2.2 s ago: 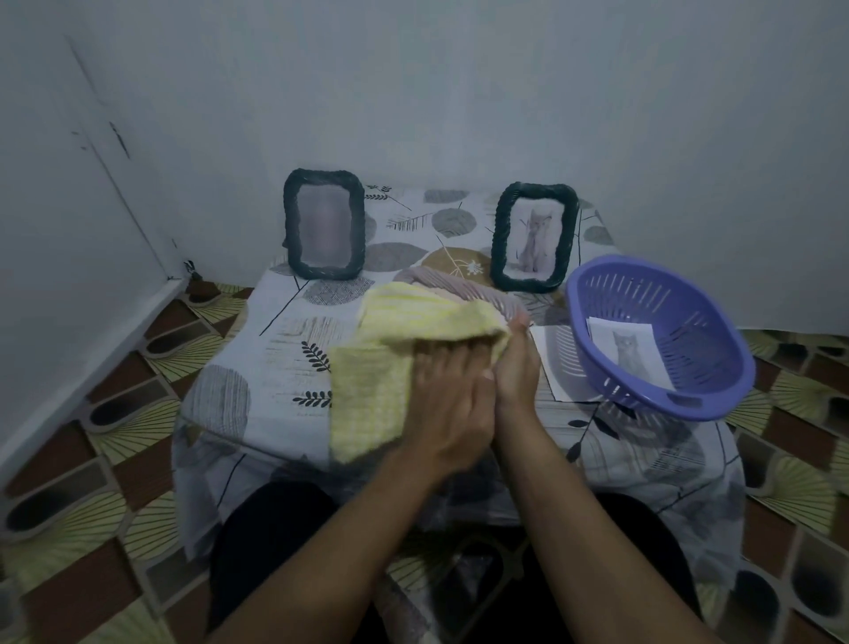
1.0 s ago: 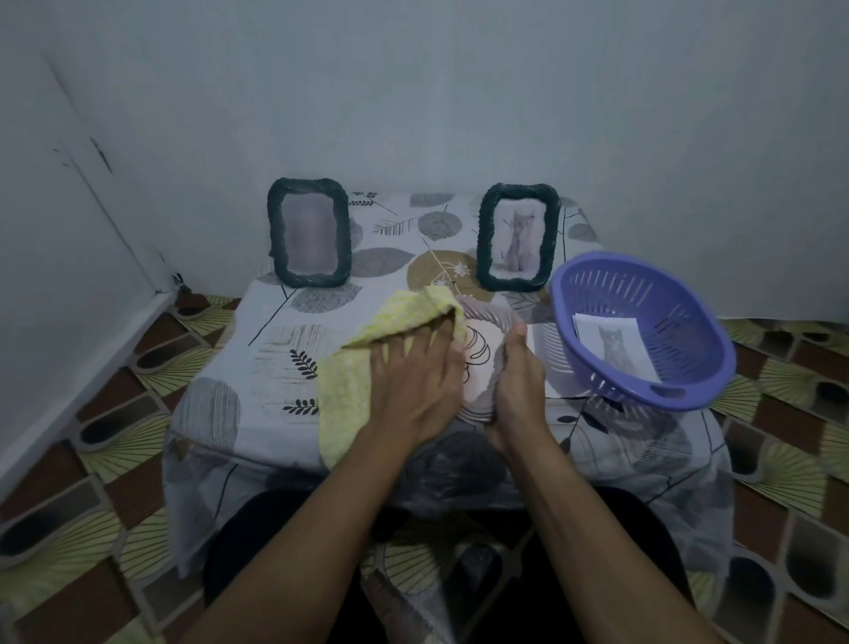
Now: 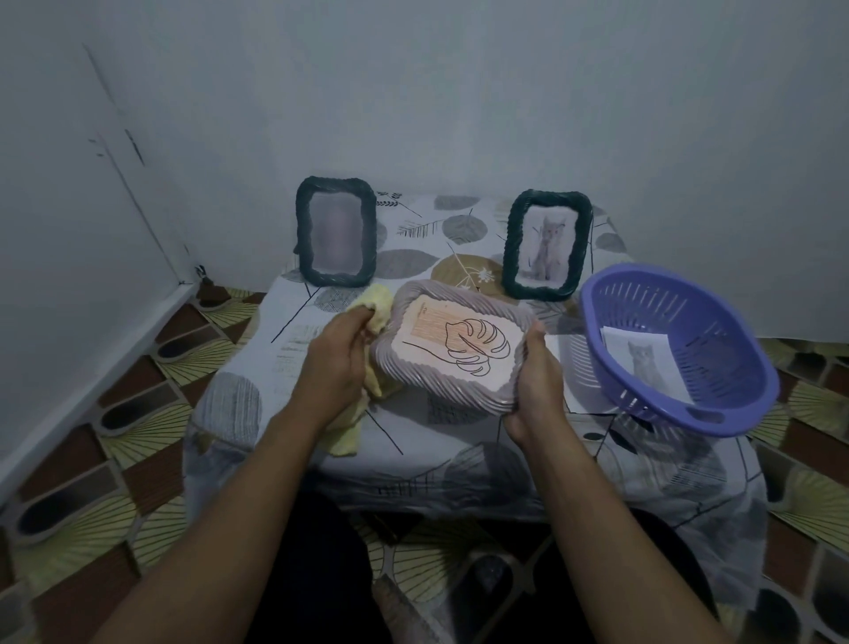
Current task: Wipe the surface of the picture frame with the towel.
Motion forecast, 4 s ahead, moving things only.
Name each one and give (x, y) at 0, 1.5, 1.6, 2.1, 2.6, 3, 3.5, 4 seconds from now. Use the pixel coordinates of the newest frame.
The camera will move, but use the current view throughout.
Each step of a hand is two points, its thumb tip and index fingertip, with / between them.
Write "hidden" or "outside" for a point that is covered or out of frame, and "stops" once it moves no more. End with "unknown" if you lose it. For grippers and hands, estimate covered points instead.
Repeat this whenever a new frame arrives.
yellow striped towel: (356, 372) (339, 377) stops
pink picture frame with leaf drawing: (455, 345) (494, 362) (500, 349) (479, 326) (467, 353) (467, 355) (466, 356) (464, 371)
left hand: (357, 333)/(368, 311) (420, 385)/(437, 357) (442, 376)/(448, 355) (470, 368)/(472, 354) (458, 385)/(429, 356) (477, 370)/(435, 344) (488, 366)/(439, 332) (474, 350)/(437, 312)
right hand: (529, 328)/(495, 333) (578, 346)/(528, 345) (586, 343)/(541, 344) (543, 320)/(509, 325) (499, 354)/(487, 350) (494, 361)/(486, 349) (489, 363)/(483, 348) (516, 360)/(477, 356)

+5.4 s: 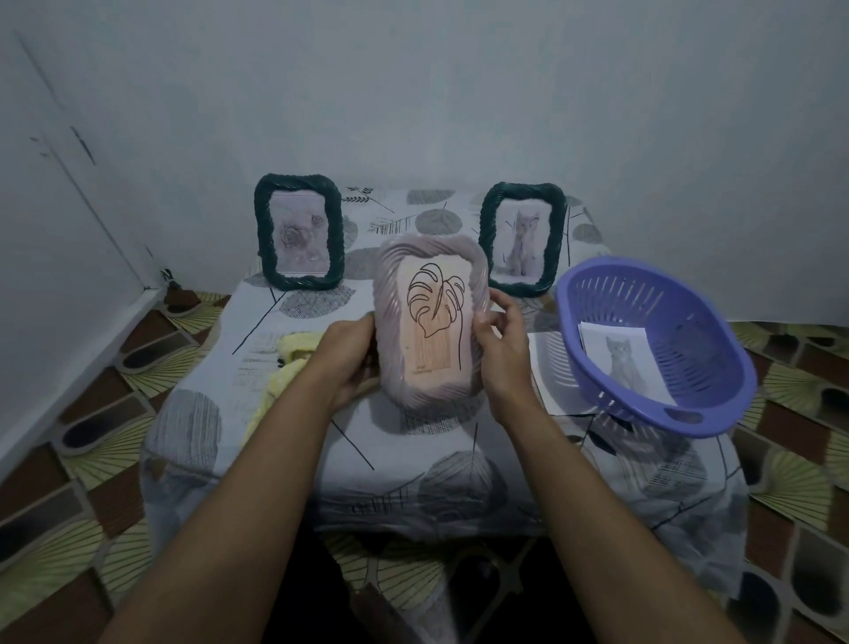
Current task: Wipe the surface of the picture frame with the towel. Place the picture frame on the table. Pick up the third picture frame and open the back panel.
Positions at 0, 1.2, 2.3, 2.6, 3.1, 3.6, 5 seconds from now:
pink picture frame with leaf drawing: (431, 320) (412, 237) (407, 234) stops
left hand: (385, 322)/(394, 333) (368, 227)/(393, 235) (359, 229)/(378, 249) (375, 243)/(342, 244) (375, 258)/(356, 242) (372, 252)/(372, 236) (507, 261)/(469, 228)
right hand: (479, 314)/(484, 293) (441, 245)/(459, 222) (429, 245)/(455, 230) (429, 249)/(441, 229) (433, 269)/(440, 252) (416, 268)/(438, 253) (543, 241)/(568, 236)

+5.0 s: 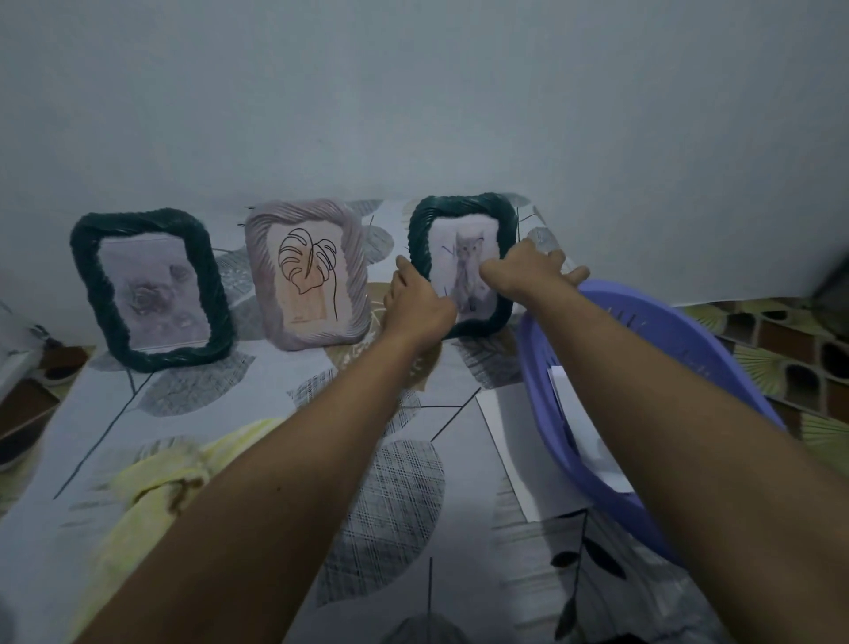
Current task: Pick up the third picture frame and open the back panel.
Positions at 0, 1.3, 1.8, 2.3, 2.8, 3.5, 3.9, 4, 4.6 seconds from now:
green picture frame with cat drawing: (463, 266) (359, 455) (369, 454) (361, 506) (380, 496) (393, 463) (376, 478) (362, 482) (365, 492)
brown cardboard back panel: hidden hidden hidden (356, 503) (378, 491) (391, 460) (376, 474) (362, 479) (367, 487)
left hand: (449, 299)/(395, 258) (305, 470)/(307, 435) (385, 519)/(358, 475) (262, 471)/(268, 454) (306, 476)/(294, 552) (368, 494)/(352, 470) (352, 494)/(307, 456) (338, 497)/(298, 463) (343, 505)/(308, 495)
right hand: (491, 271)/(522, 256) (399, 429)/(400, 401) (372, 396)/(396, 425) (430, 417)/(416, 433) (445, 413)/(460, 414) (402, 491)/(459, 413) (378, 507)/(425, 424) (366, 508)/(409, 428) (376, 515)/(424, 426)

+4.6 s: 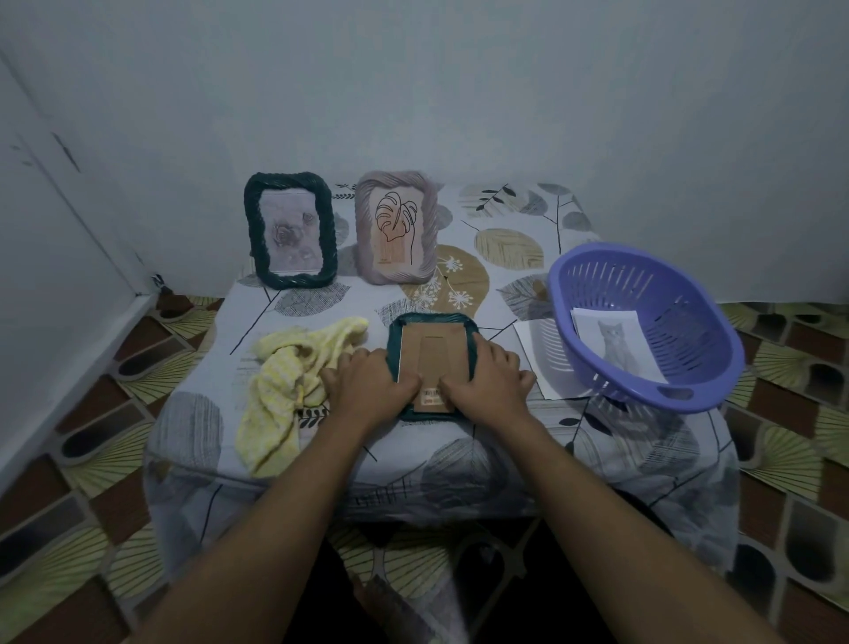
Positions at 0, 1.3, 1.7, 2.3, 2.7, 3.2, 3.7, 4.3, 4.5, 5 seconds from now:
left hand: (419, 370)/(392, 370) (407, 319)/(399, 331) (413, 334)/(395, 320) (428, 363)/(398, 334) (426, 363)/(400, 341) (427, 362)/(399, 338) (429, 362)/(403, 336) (412, 363)/(404, 343) (405, 382)/(408, 375) (417, 430)/(407, 404)
right hand: (441, 377)/(475, 331) (451, 376)/(450, 339) (448, 377)/(448, 341) (452, 364)/(448, 334) (460, 317)/(473, 315) (477, 320)/(473, 314) (469, 342)/(472, 314) (453, 372)/(451, 343) stops

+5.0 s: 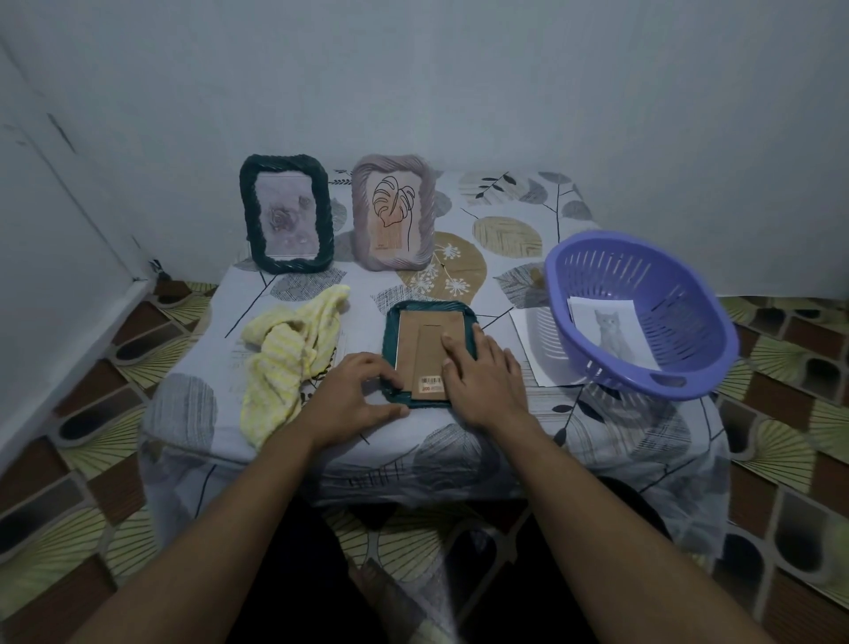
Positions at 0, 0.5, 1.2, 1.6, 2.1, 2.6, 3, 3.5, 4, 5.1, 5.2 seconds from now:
green picture frame with cat drawing: (430, 353) (431, 354) (432, 353) (432, 352) (432, 352) (432, 352) (434, 353) (466, 355) stops
brown cardboard back panel: (430, 353) (430, 353) (432, 352) (432, 353) (432, 353) (432, 353) (432, 352) (464, 357) (461, 357) (460, 347) (461, 346)
left hand: (411, 414)/(401, 389) (408, 409)/(404, 395) (415, 353)/(384, 325) (415, 353)/(388, 332) (415, 352)/(386, 331) (415, 351)/(385, 329) (418, 352)/(386, 330) (451, 353)/(425, 346) (446, 354)/(424, 348) (441, 350)/(429, 351) (441, 349)/(428, 350)
right hand: (450, 358)/(447, 330) (450, 356)/(447, 328) (448, 356)/(446, 328) (466, 372)/(471, 355) (464, 382)/(482, 342) (477, 375)/(480, 348) (472, 377)/(478, 338) (491, 367)/(497, 351) (490, 361)/(489, 358) (488, 349)/(489, 340) (487, 349)/(490, 340)

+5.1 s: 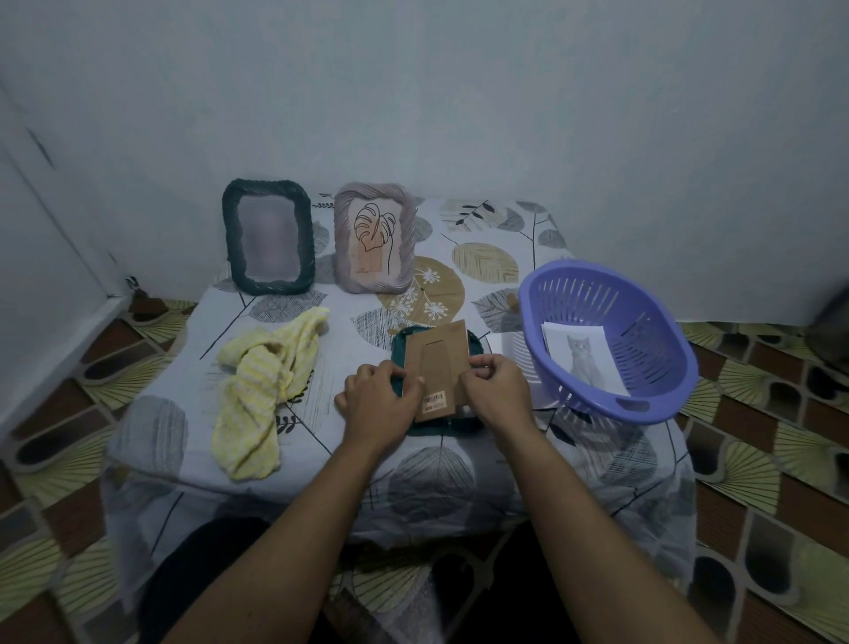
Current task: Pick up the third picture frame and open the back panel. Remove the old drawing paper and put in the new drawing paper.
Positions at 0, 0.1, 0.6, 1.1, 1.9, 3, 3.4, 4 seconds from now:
brown cardboard back panel: (436, 370) (437, 370) (437, 372) (436, 365) (327, 373) (331, 379) stops
left hand: (418, 373)/(406, 375) (418, 373)/(404, 374) (418, 373)/(402, 373) (417, 370)/(403, 370) (320, 377)/(302, 382) (425, 379)/(398, 379) (407, 383)/(384, 376) (406, 385)/(386, 380)
right hand: (463, 373)/(465, 364) (462, 373)/(465, 364) (466, 377)/(469, 366) (469, 372)/(466, 353) (335, 383)/(331, 382) (471, 379)/(465, 359) (455, 390)/(458, 374) (452, 390)/(457, 370)

